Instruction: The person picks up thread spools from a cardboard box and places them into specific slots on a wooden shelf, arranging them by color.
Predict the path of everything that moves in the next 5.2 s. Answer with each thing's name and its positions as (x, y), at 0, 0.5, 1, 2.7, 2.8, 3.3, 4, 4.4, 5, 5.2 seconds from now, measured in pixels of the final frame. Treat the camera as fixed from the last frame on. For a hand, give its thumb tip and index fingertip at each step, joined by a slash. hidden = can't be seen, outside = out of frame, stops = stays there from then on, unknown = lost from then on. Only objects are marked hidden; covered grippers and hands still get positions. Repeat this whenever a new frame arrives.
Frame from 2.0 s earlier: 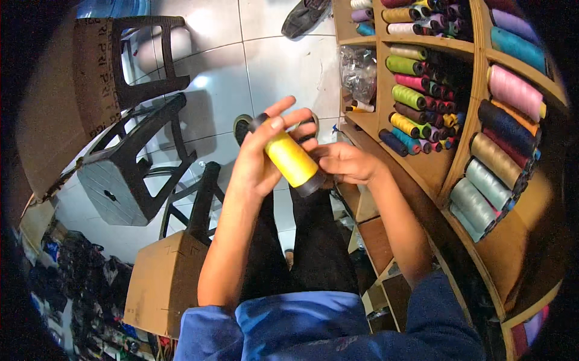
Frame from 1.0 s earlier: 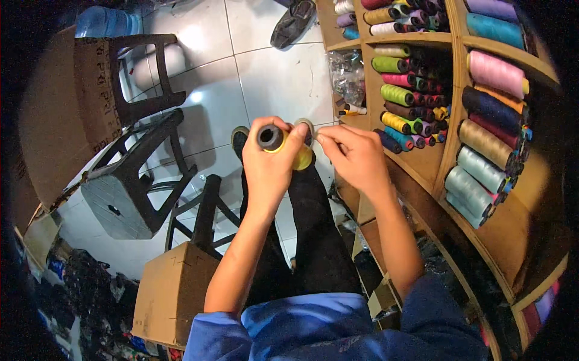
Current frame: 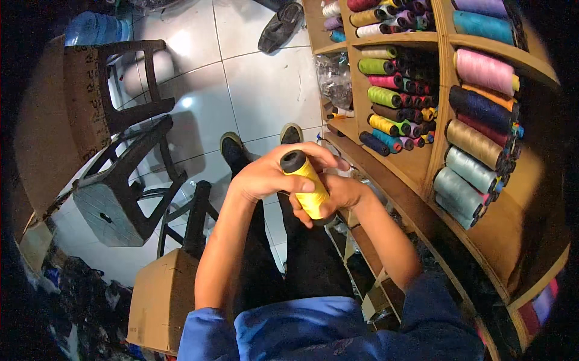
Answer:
yellow thread spool: (308, 188) (320, 165) (372, 82) hidden hidden hidden hidden hidden hidden hidden
large maroon thread spool: hidden hidden hidden (232, 255) (223, 261) (227, 268) outside (189, 351) (212, 339) (221, 331)
cream thread spool: hidden hidden hidden hidden hidden hidden outside (207, 352) (223, 343) (228, 338)
light blue thread spool: hidden hidden hidden (199, 327) (199, 327) (199, 327) (199, 327) (203, 283) (219, 276) (207, 292)
left hand: (313, 189)/(336, 158) (325, 184)/(308, 108) (285, 182)/(247, 117) (228, 260)/(216, 255) (228, 264)/(215, 262) (233, 272)/(219, 269) outside/(167, 351) (211, 272)/(201, 268) (226, 270)/(214, 269) (215, 286)/(201, 285)
right hand: (314, 221)/(295, 201) (326, 162)/(330, 145) (381, 82)/(388, 72) (253, 239)/(247, 227) (259, 237)/(254, 226) (268, 233)/(264, 220) outside/(186, 354) outside/(187, 338) (228, 356)/(204, 328) (233, 351)/(210, 322)

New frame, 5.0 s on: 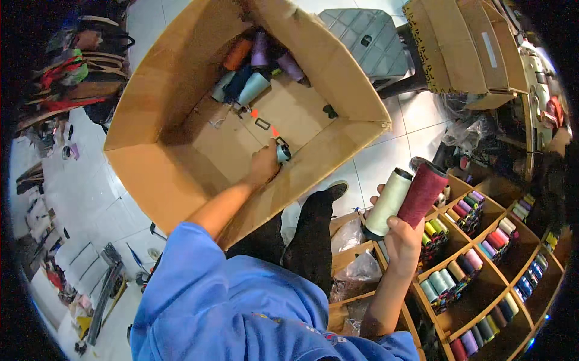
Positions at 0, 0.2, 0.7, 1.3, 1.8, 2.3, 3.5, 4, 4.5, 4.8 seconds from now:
large maroon thread spool: (421, 196) (425, 203) (420, 223) (440, 218) (452, 244) (451, 226) (420, 231) (429, 229) stops
cream thread spool: (387, 204) (393, 208) hidden hidden (442, 236) (443, 221) (431, 194) (430, 195) (421, 205) (411, 221)
slim maroon thread spool: (273, 164) (274, 164) hidden hidden hidden hidden (453, 202) (451, 203) (443, 197) (433, 209)
light blue thread spool: (281, 153) (267, 140) (405, 210) (447, 206) (448, 222) (447, 211) (439, 180) (438, 181) (429, 191) (422, 202)
left hand: (276, 159)/(274, 143) (268, 149)/(260, 129) (404, 216)/(401, 177) (444, 221)/(438, 203) (448, 238)/(448, 213) (444, 221)/(443, 206) (437, 189)/(432, 177) (436, 191)/(432, 179) (428, 201)/(424, 188) (422, 216)/(421, 202)
right hand: (392, 217)/(398, 178) (399, 220)/(403, 186) (410, 247)/(437, 216) (437, 224)/(443, 217) (448, 240)/(451, 236) (450, 224)/(451, 221) (419, 231)/(426, 237) (428, 228)/(435, 236) (415, 210)/(426, 205) (416, 221)/(416, 217)

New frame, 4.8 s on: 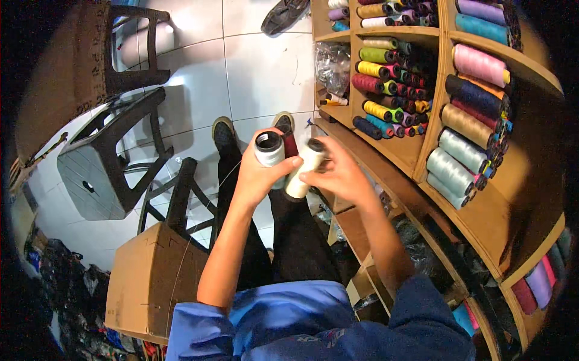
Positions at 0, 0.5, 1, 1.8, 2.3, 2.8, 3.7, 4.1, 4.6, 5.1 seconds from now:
cream thread spool: (305, 169) (376, 103) (375, 97) (372, 98) (372, 98) (372, 98) hidden hidden hidden hidden
slim maroon thread spool: (289, 144) (268, 155) (262, 154) (369, 112) (364, 114) (380, 173) hidden hidden hidden hidden
light blue thread spool: (271, 156) (247, 159) (239, 160) (233, 165) (227, 164) (253, 182) hidden hidden hidden hidden
left hand: (298, 158)/(280, 135) (271, 154)/(255, 135) (258, 150)/(246, 130) (247, 150)/(239, 128) (238, 149)/(231, 129) (274, 184)/(258, 140) unknown
right hand: (304, 171)/(311, 141) (376, 103)/(390, 98) (371, 97)/(385, 91) (371, 118)/(381, 109) (367, 117)/(372, 108) (265, 213)/(267, 161) unknown

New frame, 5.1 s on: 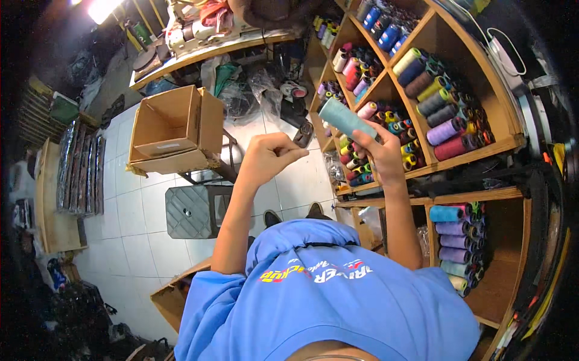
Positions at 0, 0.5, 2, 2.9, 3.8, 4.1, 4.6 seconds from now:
light blue thread spool: (348, 122) (338, 153) (429, 119) hidden hidden hidden hidden
lavender thread spool: hidden hidden hidden (197, 316) (192, 273) (196, 273) (199, 281)
dusky purple thread spool: hidden hidden hidden (207, 304) (197, 274) (215, 281) (208, 278)
left hand: (300, 149)/(294, 150) (325, 162)/(336, 128) (425, 130)/(424, 111) (237, 249)/(235, 244) (203, 268)/(199, 274) (204, 269)/(198, 278) (209, 274)/(206, 283)
right hand: (354, 131)/(354, 121) (346, 144)/(341, 155) (396, 208)/(403, 194) (289, 172)/(283, 169) (207, 267)/(204, 257) (214, 272)/(209, 262) (218, 275)/(212, 266)

